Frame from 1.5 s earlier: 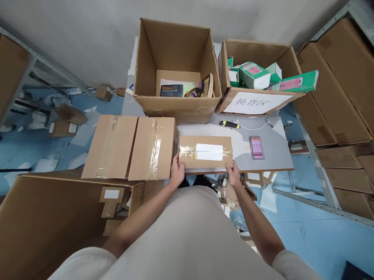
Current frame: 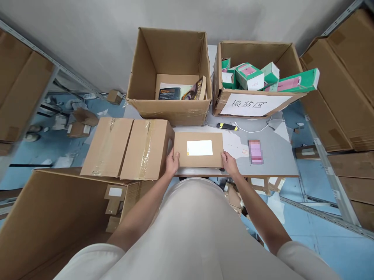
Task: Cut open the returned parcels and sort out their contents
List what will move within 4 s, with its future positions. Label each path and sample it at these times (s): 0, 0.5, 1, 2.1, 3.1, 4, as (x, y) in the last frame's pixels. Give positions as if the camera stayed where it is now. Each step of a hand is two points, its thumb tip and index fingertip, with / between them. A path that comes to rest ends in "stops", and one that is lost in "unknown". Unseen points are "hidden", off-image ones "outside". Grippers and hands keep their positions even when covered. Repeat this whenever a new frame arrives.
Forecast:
left hand: (179, 153)/(176, 147) (183, 168)/(178, 160) (179, 155)/(177, 149) (185, 166)/(176, 151) (181, 153)/(174, 146) (181, 159)/(177, 152)
right hand: (222, 154)/(219, 153) (218, 170)/(219, 160) (225, 153)/(224, 158) unknown

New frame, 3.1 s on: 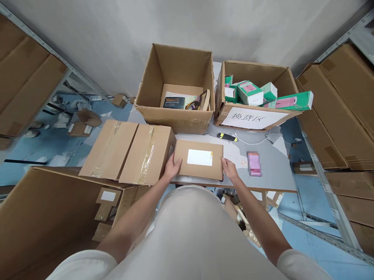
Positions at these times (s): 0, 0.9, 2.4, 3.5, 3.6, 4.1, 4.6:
small taped cardboard parcel with white labels: (199, 159) (200, 158) (204, 153) stops
red and black utility knife: hidden hidden (238, 145) (193, 146) (194, 147) (209, 150) (252, 157)
left hand: (181, 159)/(175, 152) (181, 165)/(177, 159) (201, 168)/(193, 156) (200, 167)/(192, 155) stops
right hand: (223, 159)/(219, 162) (224, 165)/(222, 164) (239, 155)/(237, 142) (201, 150)/(187, 148) (199, 149)/(186, 147) (215, 152)/(201, 150) (267, 165)/(249, 156)

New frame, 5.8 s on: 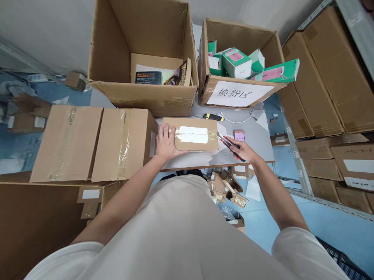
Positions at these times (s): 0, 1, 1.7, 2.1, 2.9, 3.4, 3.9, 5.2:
red and black utility knife: (233, 148) (235, 165) (227, 137) (215, 129) (222, 159) (223, 133) (224, 147) (225, 153)
left hand: (187, 153)/(174, 128) (189, 152)/(176, 128) (163, 135)/(164, 133) (180, 163)/(175, 164) (177, 125)/(170, 117) (171, 151)/(160, 139) (189, 156)/(181, 128) (189, 154)/(177, 127)
right hand: (231, 150)/(228, 139) (234, 168)/(232, 155) (225, 137)/(226, 137) (212, 129)/(214, 128) (223, 158)/(223, 153) (222, 135)/(222, 133) (223, 148)/(224, 137) (228, 159)/(224, 145)

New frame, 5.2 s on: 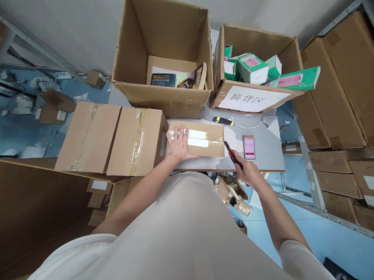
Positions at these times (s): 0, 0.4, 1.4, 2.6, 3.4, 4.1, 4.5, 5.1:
small taped cardboard parcel with white labels: (196, 139) (197, 138) (199, 136) (202, 140) (206, 143) (206, 135) stops
red and black utility knife: (234, 158) (233, 168) (229, 149) (231, 154) (240, 140) (215, 131) (201, 132) (200, 130)
left hand: (198, 157)/(188, 129) (198, 156)/(188, 129) (175, 150)/(171, 144) (183, 160)/(178, 149) (185, 135)/(180, 144) (199, 151)/(199, 142) stops
right hand: (237, 164)/(234, 150) (234, 174)/(231, 160) (229, 151)/(228, 149) (223, 159)/(227, 154) (232, 139)/(235, 144) (218, 134)/(212, 126) (205, 135)/(192, 130) (206, 133)/(193, 129)

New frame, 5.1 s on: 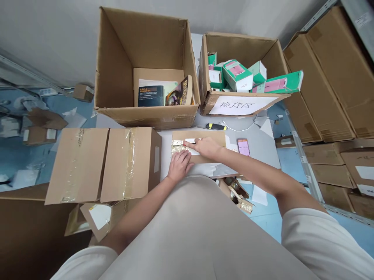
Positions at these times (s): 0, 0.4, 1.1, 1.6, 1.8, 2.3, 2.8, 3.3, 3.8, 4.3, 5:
small taped cardboard parcel with white labels: (199, 146) (198, 146) (207, 149) (207, 149) (207, 149) (206, 149) (208, 151) (209, 149) (209, 149) (199, 149) (201, 149)
red and black utility knife: (192, 144) (190, 148) (237, 153) (248, 160) (245, 164) (248, 163) (247, 179) (243, 187) (239, 168) (219, 140) (227, 175)
left hand: (192, 164)/(192, 154) (193, 164)/(192, 155) (200, 166)/(200, 157) (201, 166)/(200, 152) (202, 168)/(197, 142) (202, 167)/(195, 139) (202, 168)/(196, 140) (202, 167)/(196, 139) (189, 135)/(188, 131) (185, 171)/(183, 166) (190, 132)/(185, 124)
right hand: (198, 147)/(185, 144) (195, 150)/(184, 146) (244, 154)/(227, 149) (251, 163)/(250, 152) (243, 163)/(242, 154) (247, 166)/(243, 155) (244, 176)/(241, 165) (242, 190)/(239, 178) (238, 164)/(237, 163) (215, 138)/(214, 135) (227, 172)/(225, 168)

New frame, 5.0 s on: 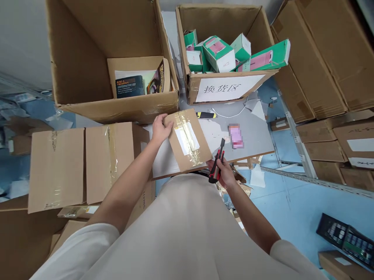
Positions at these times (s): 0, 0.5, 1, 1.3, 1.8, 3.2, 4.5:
red and black utility knife: (217, 163) (224, 132) (227, 147) (227, 147) (233, 151) hidden hidden
left hand: (174, 122)/(168, 114) (172, 154)/(161, 140) (187, 160)/(177, 135) (187, 160)/(176, 135) (187, 160)/(176, 135) (181, 160)/(178, 148) (157, 159)/(163, 137)
right hand: (217, 159)/(216, 156) (220, 133)/(220, 130) (224, 148)/(226, 135) (223, 148)/(225, 136) (227, 151)/(221, 140) unknown

